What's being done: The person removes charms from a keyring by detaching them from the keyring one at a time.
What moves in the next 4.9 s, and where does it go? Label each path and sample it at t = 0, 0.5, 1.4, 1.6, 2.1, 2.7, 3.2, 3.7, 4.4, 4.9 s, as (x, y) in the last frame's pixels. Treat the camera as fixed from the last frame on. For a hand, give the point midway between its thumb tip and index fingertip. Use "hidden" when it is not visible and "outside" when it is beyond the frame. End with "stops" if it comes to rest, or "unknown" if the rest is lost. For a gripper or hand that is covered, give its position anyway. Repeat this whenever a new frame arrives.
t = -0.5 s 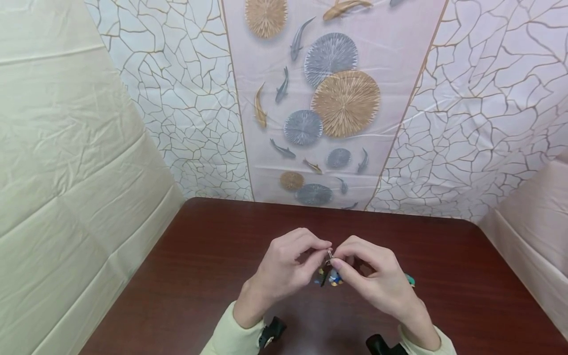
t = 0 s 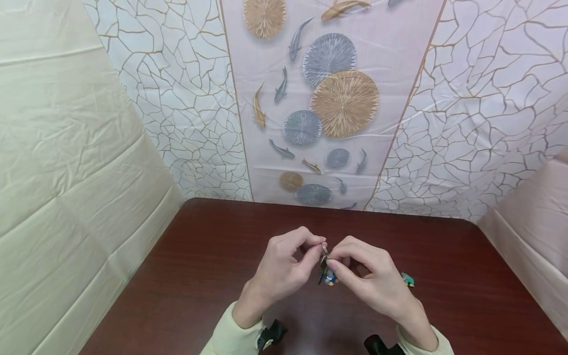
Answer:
bright blue cartoon charm: (330, 278) (327, 279) (360, 271) (370, 271) (392, 288) (404, 306) stops
right hand: (334, 264) (332, 266) (368, 263) (376, 262) (393, 275) (402, 292) (402, 288) (394, 280) (361, 264) (335, 266)

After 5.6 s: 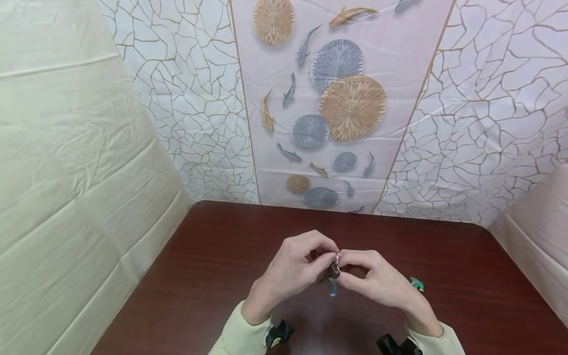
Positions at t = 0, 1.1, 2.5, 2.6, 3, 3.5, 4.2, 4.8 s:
keyring with silver key: (335, 268) (344, 278) (346, 286) (346, 285) (343, 286) (342, 283) (344, 282) (342, 278)
gray-blue and yellow charm: (333, 287) (353, 282) (355, 287) (357, 289) (366, 300) (377, 304) stops
left hand: (342, 254) (350, 265) (350, 270) (349, 269) (346, 269) (344, 271) (349, 269) (351, 265)
right hand: (339, 275) (354, 265) (357, 276) stops

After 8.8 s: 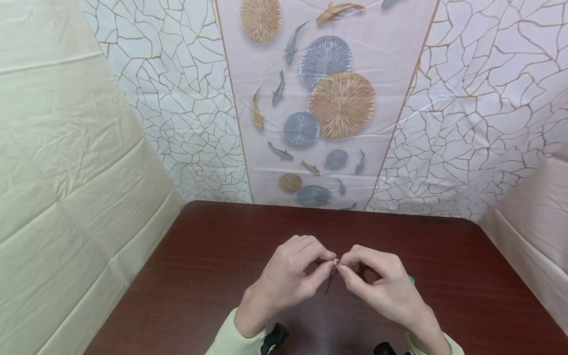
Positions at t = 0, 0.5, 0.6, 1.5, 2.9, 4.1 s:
keyring with silver key: (333, 272) (333, 264) (334, 265) (330, 271) (295, 262) (260, 274)
gray-blue and yellow charm: hidden (356, 295) (355, 295) (353, 294) (381, 280) (383, 302)
left hand: (338, 259) (337, 258) (338, 258) (334, 260) (302, 254) (269, 261)
right hand: (346, 272) (346, 271) (346, 270) (344, 270) (379, 264) (380, 288)

